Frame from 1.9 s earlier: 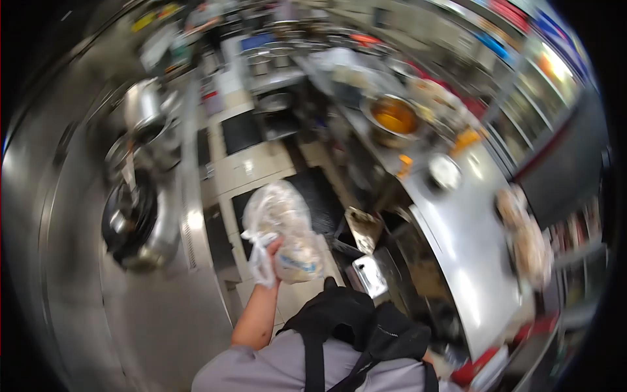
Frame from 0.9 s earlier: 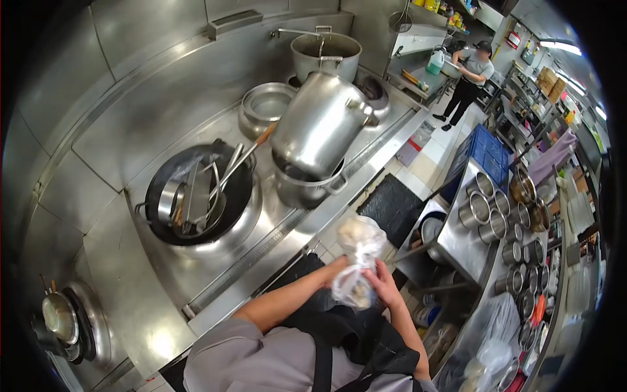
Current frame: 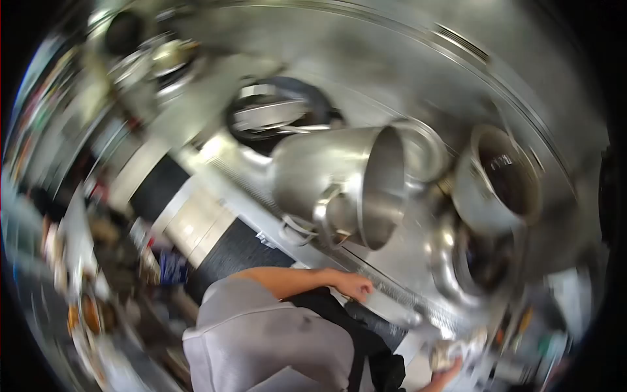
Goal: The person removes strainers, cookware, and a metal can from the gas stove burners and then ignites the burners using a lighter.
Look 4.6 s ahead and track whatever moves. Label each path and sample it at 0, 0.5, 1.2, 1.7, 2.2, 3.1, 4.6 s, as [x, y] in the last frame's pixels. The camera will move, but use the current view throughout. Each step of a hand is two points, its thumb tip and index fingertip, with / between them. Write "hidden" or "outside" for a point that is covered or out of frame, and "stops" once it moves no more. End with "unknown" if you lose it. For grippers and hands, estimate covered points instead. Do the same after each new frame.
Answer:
clear plastic bag of food: [457, 353] hidden hidden hidden hidden [84, 205] hidden
left hand: [362, 300]/[368, 290] [315, 326]/[309, 316] [200, 305]/[198, 300] [171, 295]/[173, 296] [162, 285]/[162, 286] [95, 238]/[97, 241] [59, 173]/[63, 173]
right hand: [460, 355]/[455, 347] [494, 300]/[492, 297] [388, 222]/[366, 181] [166, 156]/[165, 155] [106, 155]/[107, 154] [103, 178]/[103, 179] [103, 140]/[104, 140]

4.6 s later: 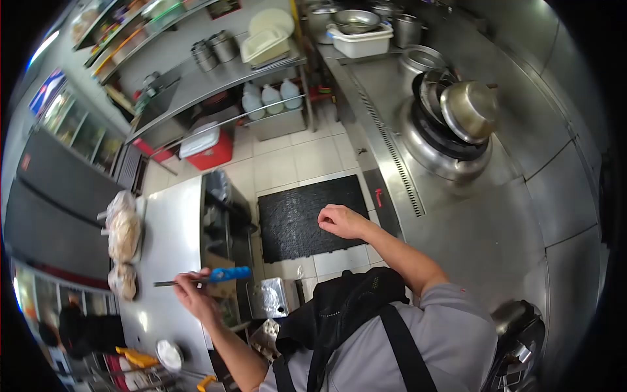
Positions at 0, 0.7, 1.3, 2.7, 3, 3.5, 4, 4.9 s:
blue-handled long lighter: [214, 277] [329, 91] [427, 74] [386, 69] [366, 67] [341, 60] [349, 64] [319, 63]
black two-handled wok: [446, 122] [446, 122] [442, 117] [396, 109] [378, 106] [367, 85] [375, 87] [378, 85]
round steel pot: [469, 111] [469, 111] [469, 111] [420, 98] [401, 91] [390, 66] [406, 61] [408, 67]
mesh strainer with wire handle: hidden [438, 96] [438, 96] [382, 98] [364, 94] [359, 78] [372, 80] [375, 81]
wire skimmer with wooden handle: hidden [445, 96] [445, 96] [389, 97] [366, 96] [365, 79] [382, 79] [385, 82]
steel ladle with wooden handle: hidden [460, 78] [460, 78] [415, 72] [395, 68] [371, 56] [378, 62] [380, 69]
left hand: [177, 280]/[187, 278] [348, 66]/[349, 71] [447, 64]/[445, 66] [401, 57]/[402, 61] [379, 54]/[380, 58] [351, 44]/[351, 47] [359, 49]/[359, 52] [329, 48]/[331, 52]
right hand: [325, 226]/[326, 224] [443, 141]/[445, 145] [465, 143]/[460, 144] [404, 142]/[397, 140] [392, 133]/[385, 132] [407, 98]/[399, 100] [417, 95]/[409, 98] [406, 76]/[408, 80]

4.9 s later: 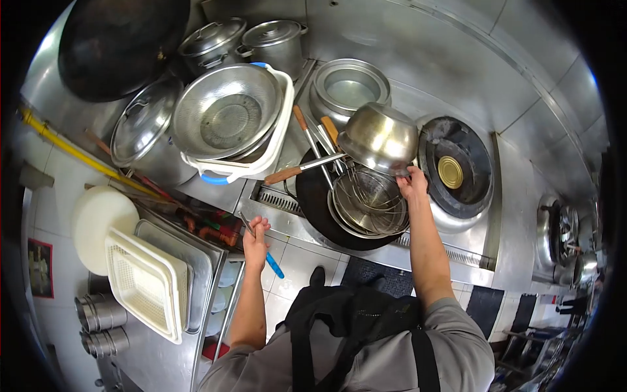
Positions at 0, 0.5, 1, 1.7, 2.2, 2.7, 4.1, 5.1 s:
blue-handled long lighter: [265, 253] [253, 264] [256, 260] [294, 273] [316, 290] [271, 295] [221, 237] [233, 283]
round steel pot: [379, 138] [393, 127] [411, 119] [516, 204] [516, 238] [523, 236] stops
large perforated steel colander: [226, 111] [226, 111] [226, 111] [226, 111] [226, 111] [226, 111] [213, 150] [204, 164]
left hand: [260, 223]/[260, 218] [248, 237]/[250, 231] [255, 229]/[256, 225] [289, 239]/[289, 233] [308, 255]/[304, 248] [245, 270]/[246, 265] [201, 212]/[208, 211] [237, 250]/[237, 253]
right hand: [408, 166]/[407, 166] [414, 156]/[415, 148] [443, 156]/[445, 147] [538, 217]/[542, 209] [516, 241]/[518, 238] [506, 216]/[514, 204] [411, 215]/[413, 209] [387, 188]/[386, 183]

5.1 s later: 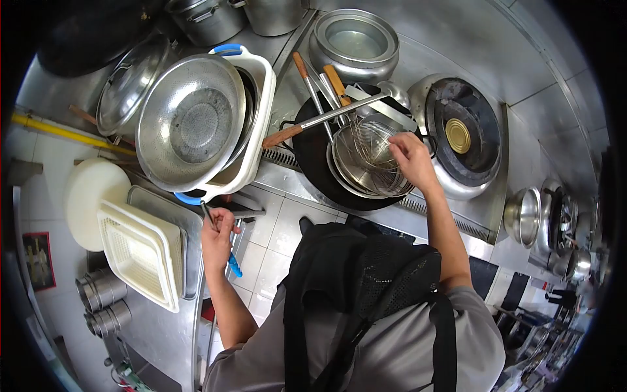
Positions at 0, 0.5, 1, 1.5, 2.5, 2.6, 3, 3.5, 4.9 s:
blue-handled long lighter: [225, 250] [295, 208] [302, 166] [291, 139] [293, 143] [293, 148] [297, 160] [316, 154] hidden
mesh strainer with wire handle: [370, 163] [370, 163] [371, 160] [373, 157] [383, 165] [393, 169] [454, 161] [551, 214] [537, 222]
wire skimmer with wooden handle: [378, 142] [378, 142] [378, 142] [378, 142] [378, 142] [378, 142] [378, 142] [378, 142] [420, 165]
left hand: [229, 213]/[228, 216] [307, 173]/[300, 172] [314, 138]/[305, 129] [297, 109]/[285, 96] [301, 107]/[296, 104] [301, 112]/[298, 110] [315, 130]/[312, 129] [341, 141]/[332, 144] [429, 129]/[427, 117]
right hand: [395, 146]/[394, 141] [356, 118]/[355, 114] [334, 116]/[339, 99] [334, 117]/[335, 102] [322, 128]/[329, 127] [329, 131]/[335, 131] [430, 114]/[430, 114] [534, 219]/[539, 210] [557, 200]/[565, 188]

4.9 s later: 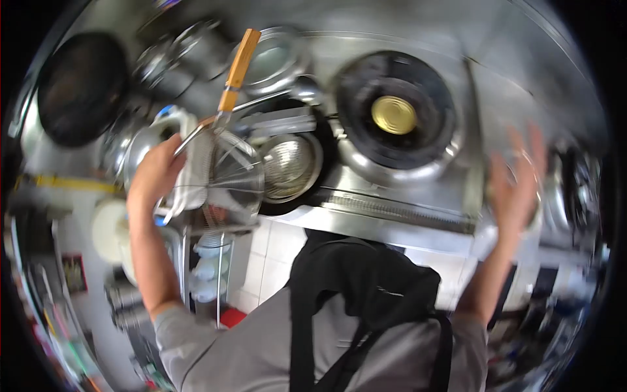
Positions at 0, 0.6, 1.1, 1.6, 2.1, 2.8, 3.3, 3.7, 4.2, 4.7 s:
blue-handled long lighter: hidden [449, 29] [213, 156] [200, 207] [201, 215] [203, 176] [204, 169] [211, 166] [228, 159] [220, 154]
wire skimmer with wooden handle: [223, 176] [429, 113] [518, 191] stops
steel ladle with wooden handle: [265, 100] [265, 100] [265, 100] [265, 100] [273, 100] [286, 109] [309, 92] [318, 80] [345, 62] [354, 55]
left hand: [182, 157]/[181, 149] [491, 69]/[503, 64] [227, 119]/[225, 120] [202, 183]/[201, 186] [203, 196]/[204, 198] [206, 176]/[205, 175] [204, 172]/[201, 168] [207, 139]/[211, 140] [220, 134]/[220, 135] [213, 130]/[214, 127]
right hand: [503, 159]/[511, 131] [501, 205]/[513, 201] [503, 240]/[499, 249] [494, 155]/[503, 142] [224, 114]/[217, 107] [234, 117]/[229, 115] [231, 101]/[229, 97] [221, 93]/[219, 87] [231, 70]/[239, 65] [236, 60]/[250, 54]

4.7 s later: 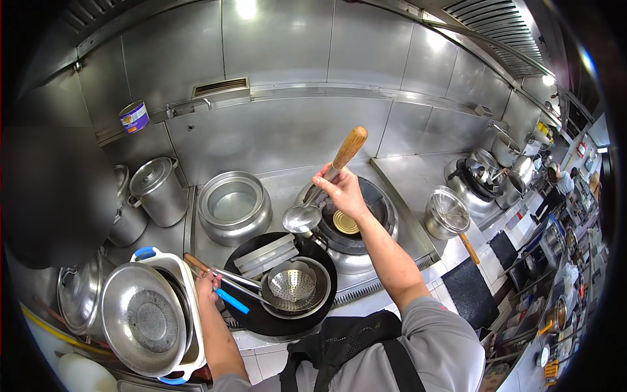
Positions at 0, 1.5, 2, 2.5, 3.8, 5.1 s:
blue-handled long lighter: [223, 295] [216, 297] [211, 331] [234, 338] [288, 365] outside
black two-handled wok: [279, 284] [264, 286] [264, 286] [269, 286] [284, 289] outside
steel ladle with wooden handle: [323, 181] [238, 245] [235, 275] [246, 278] [233, 291] [291, 385]
left hand: [211, 270]/[209, 268] [206, 270]/[203, 267] [198, 304]/[196, 299] [220, 309]/[224, 313] [255, 347]/[261, 351] outside
right hand: [316, 179]/[322, 175] [231, 253]/[230, 247] [223, 276]/[222, 268] [290, 240]/[290, 235] [291, 238]/[290, 233] [339, 319]/[334, 315]

